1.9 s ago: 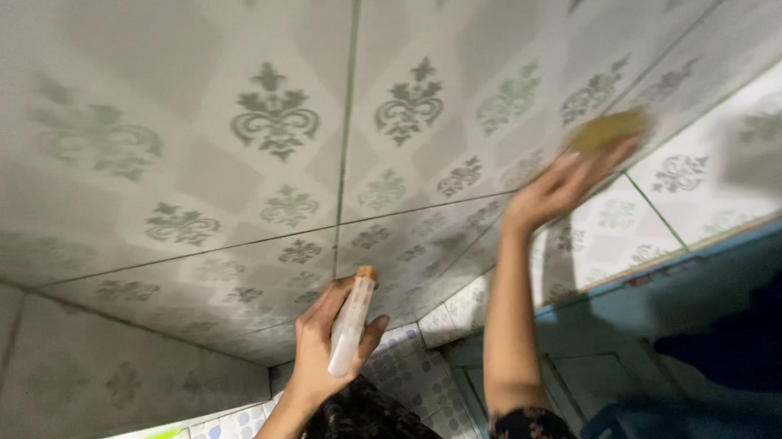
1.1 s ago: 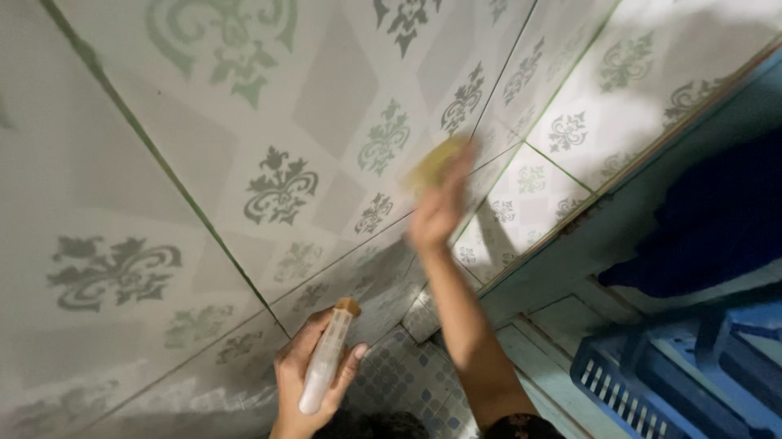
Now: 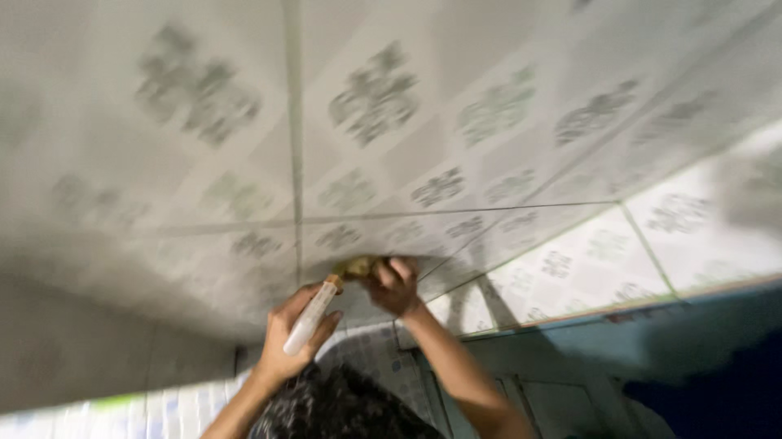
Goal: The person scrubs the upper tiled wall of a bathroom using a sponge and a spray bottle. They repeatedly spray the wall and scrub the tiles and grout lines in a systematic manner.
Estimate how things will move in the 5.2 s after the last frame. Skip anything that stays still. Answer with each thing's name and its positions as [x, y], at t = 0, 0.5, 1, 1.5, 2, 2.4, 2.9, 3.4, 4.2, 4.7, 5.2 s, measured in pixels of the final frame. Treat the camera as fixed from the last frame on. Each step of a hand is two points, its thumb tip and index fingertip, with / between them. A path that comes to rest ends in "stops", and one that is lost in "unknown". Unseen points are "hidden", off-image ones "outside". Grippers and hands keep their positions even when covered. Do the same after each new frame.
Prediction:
yellow sponge: [362, 267] [359, 168] [296, 135] [201, 259] [220, 22] [197, 237] [98, 191] [114, 231] [151, 116] [191, 213] [162, 264]
small clear spray bottle with orange top: [312, 316] [200, 351] [157, 356] [143, 359] [143, 368] [125, 370] [82, 379] [98, 371] [77, 367] [90, 339] [106, 343]
left hand: [336, 316]/[333, 286] [230, 343]/[217, 312] [186, 338]/[170, 318] [173, 343]/[154, 316] [174, 351]/[157, 323] [161, 353]/[140, 323] [117, 346]/[103, 337] [132, 349]/[110, 325] [119, 341]/[92, 308] [126, 324]/[107, 290] [139, 333]/[122, 303]
right hand: [360, 276]/[372, 265] [349, 165]/[353, 161] [289, 153]/[289, 147] [222, 264]/[208, 254] [197, 90]/[204, 67] [215, 248]/[195, 240] [118, 220]/[100, 211] [118, 252]/[120, 238] [178, 164]/[143, 144] [211, 221]/[229, 224] [184, 269]/[160, 265]

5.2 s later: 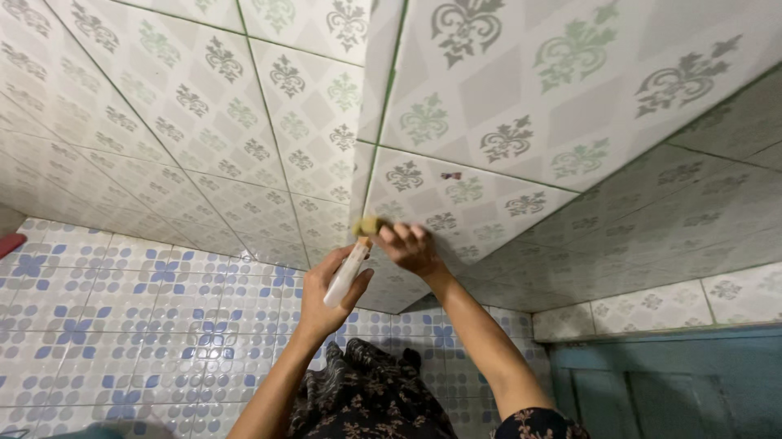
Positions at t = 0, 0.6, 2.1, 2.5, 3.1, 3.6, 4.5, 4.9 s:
yellow sponge: [369, 227] [462, 175] [411, 255] [456, 237] [446, 259] [466, 258] [457, 266] [430, 269]
small clear spray bottle with orange top: [347, 273] [345, 285] [393, 290] [379, 292] [384, 293] [385, 295] [396, 303] [401, 306]
left hand: [369, 273]/[361, 247] [365, 282]/[356, 257] [408, 291]/[399, 270] [394, 296]/[391, 273] [401, 297]/[400, 274] [402, 299]/[401, 276] [413, 309]/[412, 283] [418, 311]/[416, 287]
right hand: [381, 236]/[369, 227] [453, 189]/[462, 184] [418, 261]/[420, 264] [460, 244]/[459, 240] [449, 259]/[450, 259] [465, 262]/[467, 261] [462, 265]/[461, 261] [441, 277]/[438, 272]

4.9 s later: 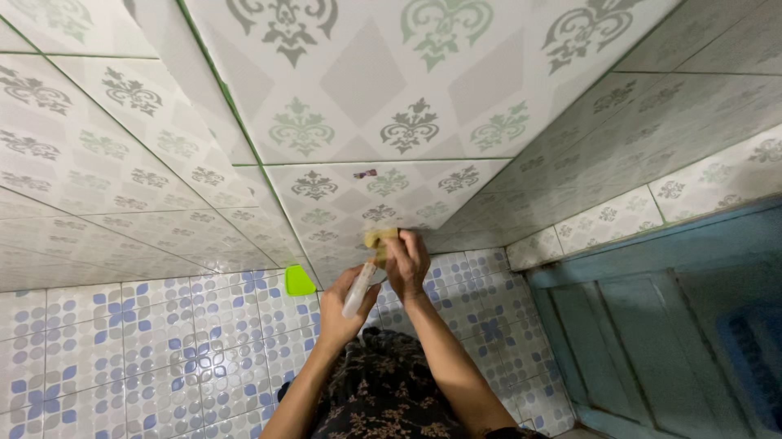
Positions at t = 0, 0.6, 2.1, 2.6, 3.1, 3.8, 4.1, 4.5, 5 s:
yellow sponge: [381, 240] [384, 244] [434, 239] [517, 148] [434, 210] [419, 220] [449, 220] [451, 182] [452, 159]
small clear spray bottle with orange top: [359, 289] [319, 300] [357, 293] [404, 281] [402, 276] [333, 282] [344, 287] [350, 274] [334, 272]
left hand: [377, 289]/[370, 265] [338, 296]/[326, 273] [373, 284]/[363, 275] [421, 275]/[408, 259] [421, 274]/[408, 253] [353, 279]/[346, 256] [363, 286]/[355, 264] [368, 272]/[362, 250] [352, 268]/[340, 249]
right hand: [395, 245]/[390, 241] [388, 248]/[387, 240] [441, 252]/[435, 245] [500, 171]/[507, 161] [437, 214]/[441, 207] [417, 227]/[425, 219] [438, 223]/[455, 213] [451, 192]/[454, 186] [467, 168]/[461, 163]

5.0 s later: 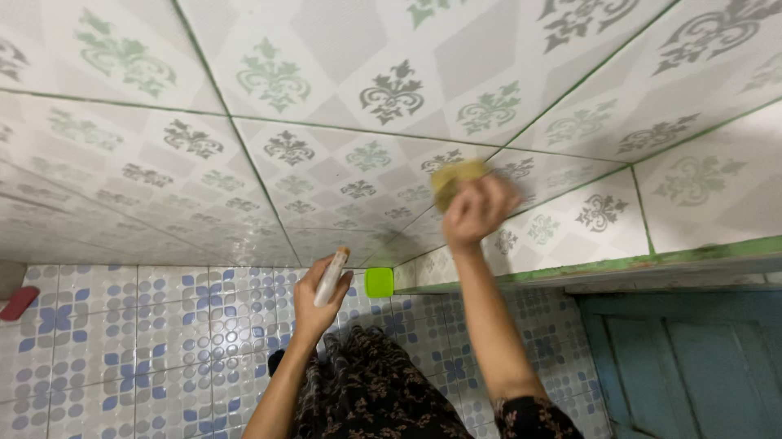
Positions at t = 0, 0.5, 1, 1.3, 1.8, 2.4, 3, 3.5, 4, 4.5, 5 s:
yellow sponge: [457, 178] [353, 237] [383, 160] [320, 227] [308, 195] [276, 223] [253, 206] [452, 188] [285, 193] [464, 216] [510, 211]
small clear spray bottle with orange top: [331, 278] [310, 285] [290, 282] [287, 290] [267, 288] [214, 300] [219, 288] [256, 269] [272, 261] [361, 262] [315, 267]
left hand: [350, 276]/[339, 256] [330, 279]/[319, 263] [314, 270]/[299, 250] [311, 281]/[297, 259] [291, 281]/[280, 258] [238, 295]/[230, 272] [244, 281]/[234, 259] [278, 257]/[264, 238] [294, 252]/[280, 233] [382, 262]/[373, 249] [339, 263]/[331, 241]
right hand: [471, 188]/[466, 183] [362, 246]/[353, 239] [385, 174]/[383, 172] [327, 236]/[320, 230] [317, 205]/[314, 204] [290, 232]/[281, 224] [268, 215]/[259, 207] [438, 200]/[446, 190] [293, 202]/[294, 196] [461, 222]/[477, 218] [506, 211]/[515, 204]

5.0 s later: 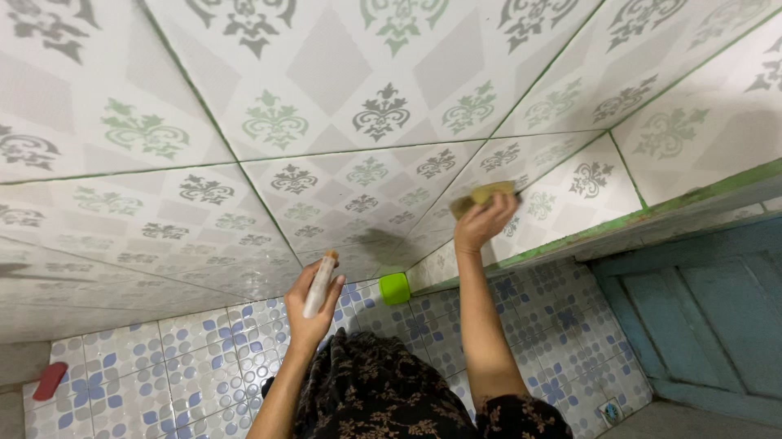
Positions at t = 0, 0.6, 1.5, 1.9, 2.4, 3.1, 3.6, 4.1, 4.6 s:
yellow sponge: [492, 194] [565, 154] [357, 172] [319, 228] [227, 236] [173, 248] [190, 170] [165, 251] [184, 270]
small clear spray bottle with orange top: [320, 285] [319, 283] [250, 288] [237, 302] [193, 319] [120, 350] [109, 349] [104, 341] [111, 352]
left hand: [341, 277]/[330, 258] [341, 275]/[332, 253] [274, 276]/[259, 256] [258, 289]/[245, 270] [214, 302]/[200, 294] [144, 332]/[124, 315] [131, 332]/[115, 316] [127, 324]/[116, 314] [134, 336]/[120, 319]
right hand: [489, 195]/[496, 187] [550, 168]/[568, 155] [355, 186]/[352, 188] [327, 228]/[321, 224] [235, 246]/[233, 235] [188, 251]/[173, 246] [203, 194]/[192, 186] [175, 256]/[161, 248] [205, 280]/[191, 274]

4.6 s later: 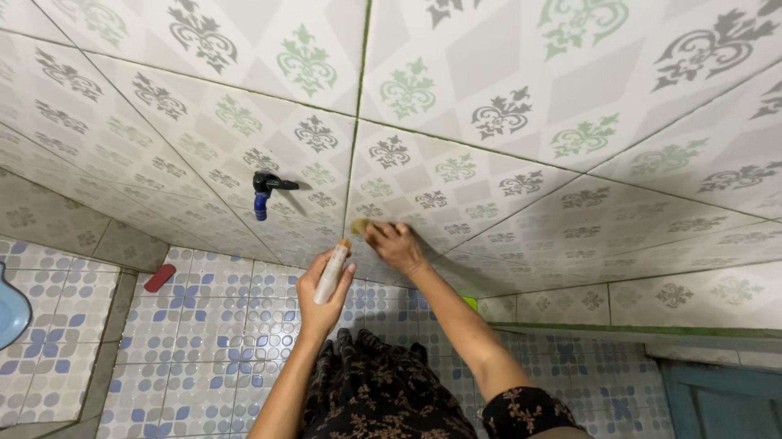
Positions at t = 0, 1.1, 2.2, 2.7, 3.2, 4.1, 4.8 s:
yellow sponge: [362, 227] [416, 154] [302, 203] [333, 108] [316, 190] [384, 190] [421, 232]
small clear spray bottle with orange top: [331, 272] [323, 259] [249, 240] [228, 237] [257, 246] [288, 259] [296, 255]
left hand: [352, 266]/[343, 248] [344, 249]/[335, 233] [273, 235]/[266, 217] [252, 234]/[248, 214] [280, 243]/[277, 225] [311, 259]/[306, 239] [319, 255]/[315, 234]
right hand: [373, 241]/[366, 232] [428, 169]/[431, 170] [314, 217]/[307, 209] [336, 135]/[327, 121] [319, 193]/[318, 194] [390, 194]/[388, 193] [425, 235]/[430, 230]

